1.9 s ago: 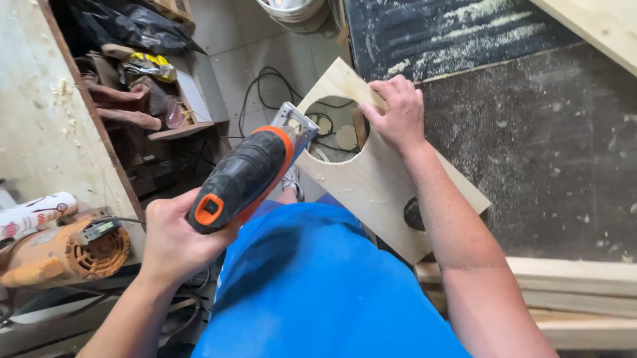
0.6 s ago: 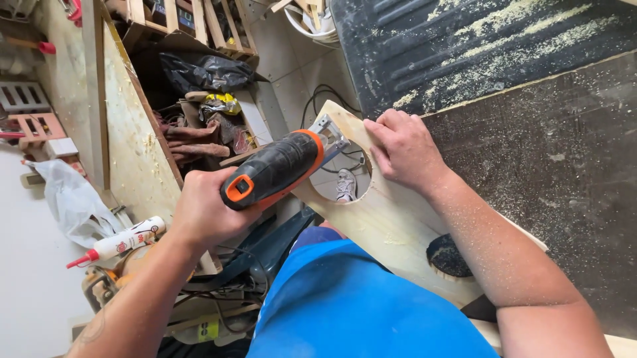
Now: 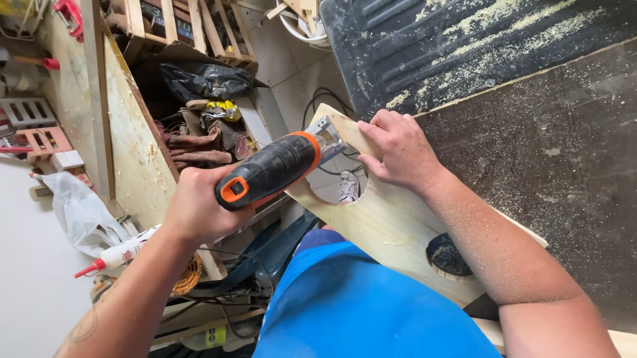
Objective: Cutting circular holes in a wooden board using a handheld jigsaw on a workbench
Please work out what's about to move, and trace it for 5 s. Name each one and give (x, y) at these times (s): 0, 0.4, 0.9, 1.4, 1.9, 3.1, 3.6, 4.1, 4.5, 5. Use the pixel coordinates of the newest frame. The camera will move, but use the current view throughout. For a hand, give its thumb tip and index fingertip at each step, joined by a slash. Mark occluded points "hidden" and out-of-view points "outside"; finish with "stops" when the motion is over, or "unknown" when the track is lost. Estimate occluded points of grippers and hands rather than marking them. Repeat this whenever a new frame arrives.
orange and black jigsaw: (278, 167) (282, 167) (277, 167) (280, 165) (285, 164) (280, 164) (289, 165) (291, 165) (270, 167) (282, 163)
right hand: (361, 156)/(357, 125) (359, 156)/(357, 125) (359, 158)/(357, 127) (361, 154)/(358, 128) (365, 151)/(358, 129) (369, 149)/(361, 132) stops

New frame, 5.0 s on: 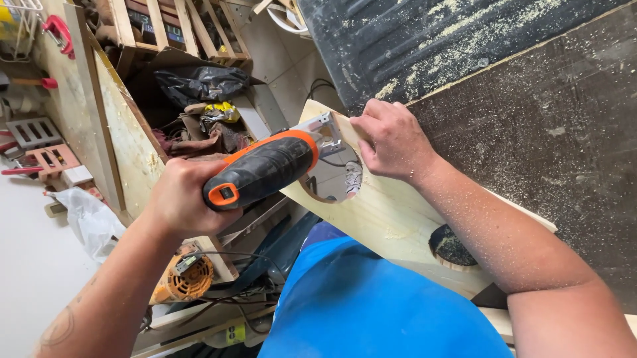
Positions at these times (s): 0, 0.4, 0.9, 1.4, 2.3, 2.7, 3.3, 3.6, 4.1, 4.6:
orange and black jigsaw: (269, 166) (277, 166) (280, 168) (253, 178) (267, 168) (277, 167) (267, 168) (272, 166) (277, 171) (189, 237)
wooden board with two round holes: (396, 208) (398, 208) (398, 208) (396, 208) (395, 207) (397, 208) (396, 207) (396, 208) (395, 208) (377, 206)
left hand: (243, 202)/(228, 192) (246, 204)/(228, 195) (249, 205)/(230, 195) (228, 216)/(215, 216) (240, 207)/(222, 198) (247, 204)/(229, 196) (240, 207)/(221, 199) (248, 202)/(231, 194) (244, 211)/(227, 204) (174, 286)/(149, 299)
right hand: (363, 139)/(353, 126) (364, 138)/(352, 125) (363, 135)/(352, 126) (365, 136)/(354, 127) (363, 135)/(355, 130) (364, 135)/(355, 130) (362, 136)/(355, 129) (364, 134)/(356, 131) (367, 121)/(354, 119) (341, 152)/(359, 126)

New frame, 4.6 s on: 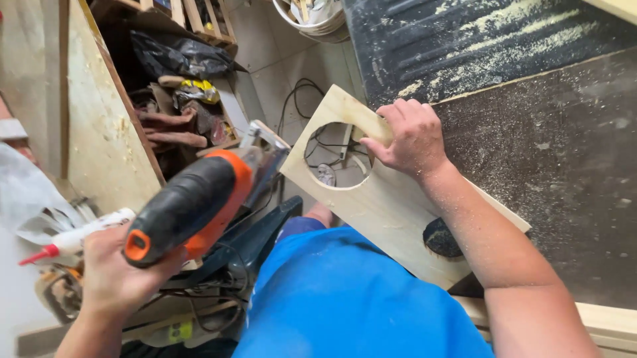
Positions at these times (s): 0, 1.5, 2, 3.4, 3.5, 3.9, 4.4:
orange and black jigsaw: (201, 201) (207, 245) (215, 255) (289, 183) (295, 175) (305, 169) (305, 164)
left hand: (179, 251)/(150, 263) (197, 289)/(180, 296) (204, 299)/(189, 309) (290, 221)/(262, 233) (286, 212)/(265, 221) (295, 196)/(277, 208) (295, 187)/(285, 192)
right hand: (361, 139)/(383, 117) (377, 109)/(407, 63) (363, 104)/(367, 65) (381, 73)/(378, 66) (381, 73)/(379, 66) (384, 74)/(381, 67) (384, 77)/(382, 70)

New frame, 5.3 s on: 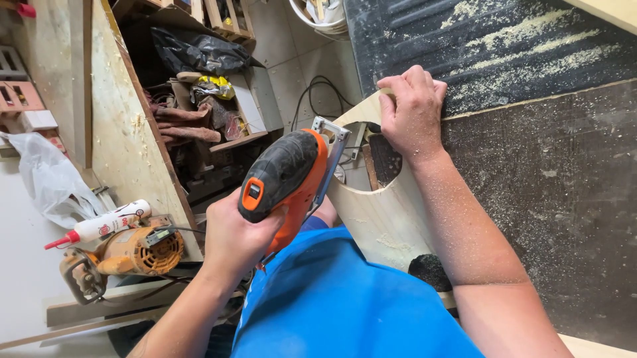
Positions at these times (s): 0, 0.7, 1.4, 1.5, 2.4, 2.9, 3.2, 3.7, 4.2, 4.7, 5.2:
orange and black jigsaw: (291, 182) (297, 168) (296, 169) (294, 173) (290, 172) (296, 166) (300, 162) (298, 164) (198, 237) (180, 256) (185, 242)
left hand: (280, 209)/(268, 210) (282, 204)/(271, 207) (282, 203)/(266, 210) (280, 206)/(263, 214) (275, 204)/(260, 211) (281, 201)/(266, 208) (290, 200)/(269, 206) (289, 204)/(265, 209) (190, 276)/(175, 282) (176, 283)/(160, 291) (183, 264)/(172, 266)
right hand: (382, 94)/(380, 87) (381, 95)/(380, 86) (383, 95)/(378, 86) (383, 96)/(377, 86) (383, 97)/(376, 87) (383, 95)/(376, 86) (383, 95)/(376, 86) (386, 87)/(376, 81) (355, 127)/(374, 86) (450, 173)/(445, 155) (367, 280)/(409, 268)

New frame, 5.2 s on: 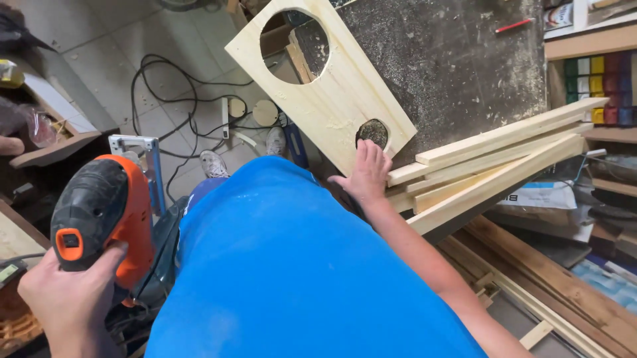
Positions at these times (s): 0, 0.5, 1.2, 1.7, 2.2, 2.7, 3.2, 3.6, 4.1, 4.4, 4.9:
orange and black jigsaw: (108, 216) (100, 214) (101, 222) (112, 219) (126, 211) (123, 215) (126, 222) (139, 211) (155, 197) (182, 178) (255, 112)
wooden board with two round holes: (328, 85) (396, 68) (364, 81) (356, 83) (354, 84) (353, 82) (352, 81) (349, 78) (346, 78) (343, 76) (336, 60)
left hand: (118, 246)/(97, 259) (108, 245)/(90, 255) (106, 253)/(89, 261) (115, 251)/(98, 267) (129, 241)/(114, 255) (128, 245)/(111, 262) (134, 253)/(119, 266) (143, 247)/(128, 261) (154, 242)/(145, 249) (178, 231)/(167, 216) (239, 154)/(247, 142)
right hand: (328, 179)/(360, 141) (411, 141)/(407, 139) (377, 147)/(369, 138) (362, 145)/(362, 166) (355, 148)/(371, 153) (336, 128)/(361, 53) (325, 118)/(354, 55) (311, 94)/(364, 57) (299, 73)/(310, 31) (285, 69)/(282, 35) (276, 50)/(279, 17)

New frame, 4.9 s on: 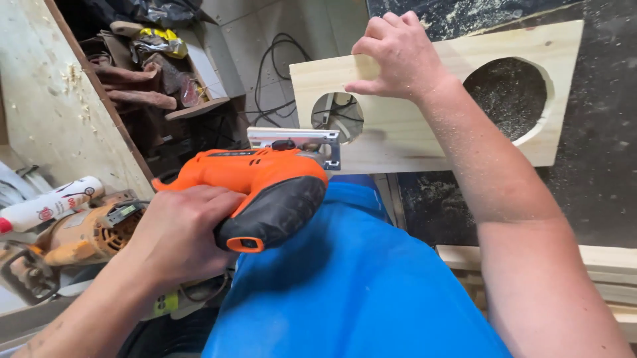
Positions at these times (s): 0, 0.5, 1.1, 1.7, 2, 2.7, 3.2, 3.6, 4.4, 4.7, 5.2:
orange and black jigsaw: (265, 189) (291, 166) (307, 170) (317, 170) (318, 174) (319, 175) (319, 177) (329, 177) (348, 168) (342, 169) (343, 167)
left hand: (231, 233)/(243, 222) (267, 213)/(262, 198) (268, 214)/(266, 207) (287, 219)/(285, 213) (290, 216)/(284, 216) (298, 218)/(286, 219) (298, 218)/(283, 222) (307, 225)/(299, 224) (327, 230)/(322, 225) (326, 224)/(314, 225) (328, 219)/(314, 224)
right hand: (347, 90)/(360, 54) (347, 90)/(366, 57) (345, 91)/(366, 59) (345, 93)/(368, 61) (345, 93)/(369, 62) (346, 92)/(368, 61) (347, 94)/(370, 62) (347, 93)/(369, 61) (354, 63)/(367, 65) stops

